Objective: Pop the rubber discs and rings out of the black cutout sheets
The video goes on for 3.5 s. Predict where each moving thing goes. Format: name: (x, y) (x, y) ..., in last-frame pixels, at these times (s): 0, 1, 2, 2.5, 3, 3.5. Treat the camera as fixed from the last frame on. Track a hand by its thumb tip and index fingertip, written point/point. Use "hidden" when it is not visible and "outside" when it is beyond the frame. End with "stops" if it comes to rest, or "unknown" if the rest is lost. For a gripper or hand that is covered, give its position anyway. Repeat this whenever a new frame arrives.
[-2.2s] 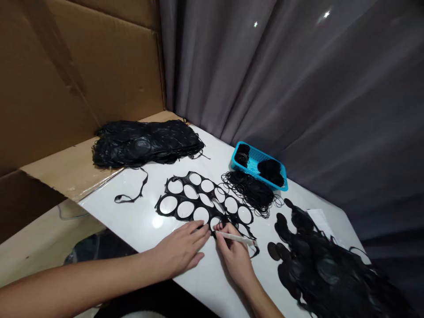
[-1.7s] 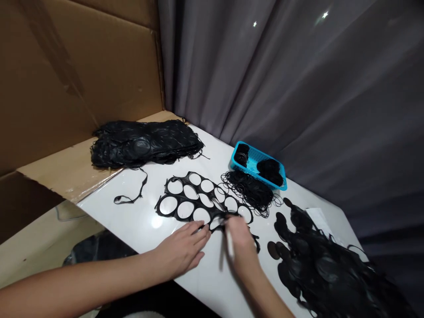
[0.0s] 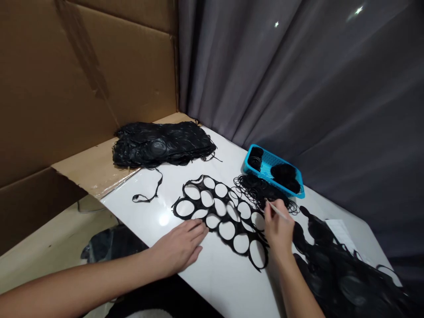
white pen-shaped craft knife: (278, 211) (216, 228) (232, 194) (198, 216) (191, 228) (265, 204)
bunch of thin black rubber rings: (270, 206) (202, 218) (211, 200) (188, 207) (187, 207) (245, 208)
left hand: (200, 245)/(209, 233) (185, 244)/(195, 230) (176, 237)/(187, 224) (172, 235)/(180, 221) (170, 235)/(179, 223) (182, 225)/(184, 221)
right hand: (264, 203)/(265, 213) (200, 226)/(201, 232) (210, 192)/(215, 198) (182, 216)/(185, 225) (182, 224)/(179, 231) (242, 201)/(249, 211)

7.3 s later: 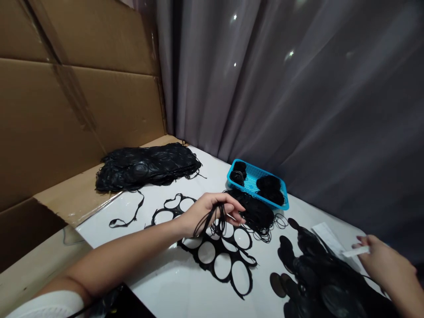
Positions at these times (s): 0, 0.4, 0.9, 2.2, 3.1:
white pen-shaped craft knife: hidden (309, 273) (240, 227) (282, 217) (270, 210)
bunch of thin black rubber rings: (213, 220) (213, 221) (239, 196) (252, 189) (260, 207)
left hand: (238, 205)/(241, 210) (242, 204)/(249, 209) (239, 185)/(256, 167) (231, 154)/(246, 155) (230, 166)/(234, 162)

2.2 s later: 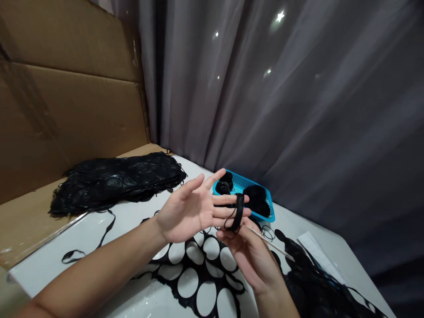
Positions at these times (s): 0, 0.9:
white pen-shaped craft knife: (270, 245) (258, 229)
bunch of thin black rubber rings: (237, 213) (248, 227)
left hand: (211, 175)/(230, 171) (213, 184)/(218, 179)
right hand: (235, 219)/(231, 216) (240, 213)/(256, 218)

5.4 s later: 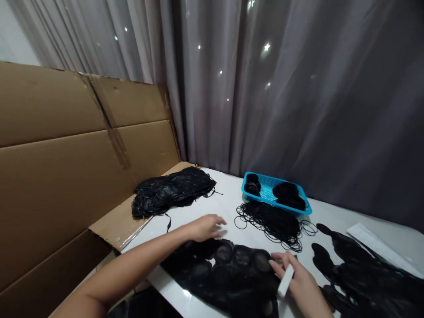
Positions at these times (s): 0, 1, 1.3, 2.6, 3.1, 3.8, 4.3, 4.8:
white pen-shaped craft knife: (286, 280) (302, 275) (307, 273) hidden (333, 263) (330, 264) (328, 252) (313, 252)
black rubber sheet with discs: (225, 276) (242, 297) (238, 269) (241, 258) stops
left hand: (223, 237)/(228, 227) (191, 233)/(185, 234) (214, 221)/(214, 216) (249, 202)/(247, 196) (271, 290)/(272, 253) (246, 258)/(245, 225) (239, 217)/(251, 211) (286, 303)/(283, 260)

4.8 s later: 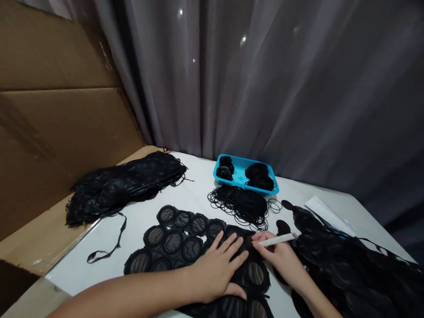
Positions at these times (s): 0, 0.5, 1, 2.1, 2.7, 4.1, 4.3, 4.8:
white pen-shaped craft knife: (277, 239) (276, 240) (311, 234) (271, 306) outside outside outside outside
thin black rubber disc: (252, 242) (253, 242) (286, 229) hidden hidden hidden hidden hidden
thin black rubber disc: (257, 310) (257, 310) (257, 310) (257, 310) outside (285, 277) stops
thin black rubber disc: (231, 307) (231, 307) (231, 307) (231, 307) (231, 307) (231, 307) (231, 307) (237, 315)
right hand: (254, 242)/(261, 250) (256, 242)/(263, 251) (292, 226)/(292, 231) (267, 276)/(258, 266) outside (238, 317)/outside (235, 317)/outside outside

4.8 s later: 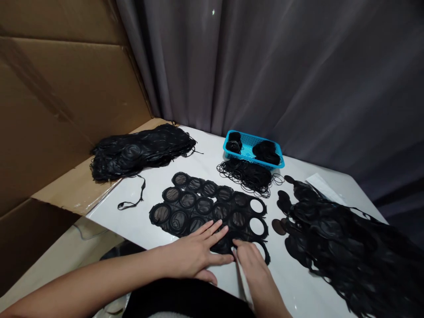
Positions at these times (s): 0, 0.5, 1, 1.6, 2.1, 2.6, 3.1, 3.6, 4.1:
white pen-shaped craft knife: (241, 272) (262, 220) (259, 218) (289, 199) (258, 198) (257, 201) (289, 190) (239, 196) (238, 194)
thin black rubber disc: (238, 219) (238, 219) (239, 217) (264, 196) hidden hidden hidden hidden hidden
thin black rubber disc: (240, 201) (240, 201) (240, 201) (240, 201) (240, 201) (238, 199) (267, 189) hidden hidden
left hand: (217, 287)/(236, 258) (229, 254)/(237, 222) (225, 251)/(236, 227) (225, 252)/(236, 228) (230, 229)/(236, 207) (230, 228)/(237, 208) (229, 229)/(236, 208) (216, 224)/(221, 202) (216, 224)/(222, 203)
right hand: (240, 254)/(233, 251) (243, 215)/(242, 221) (241, 217)/(244, 225) (268, 192)/(268, 197) (242, 198)/(245, 206) (241, 200)/(241, 206) (269, 184)/(268, 188) (225, 194)/(223, 197) (224, 195)/(226, 202)

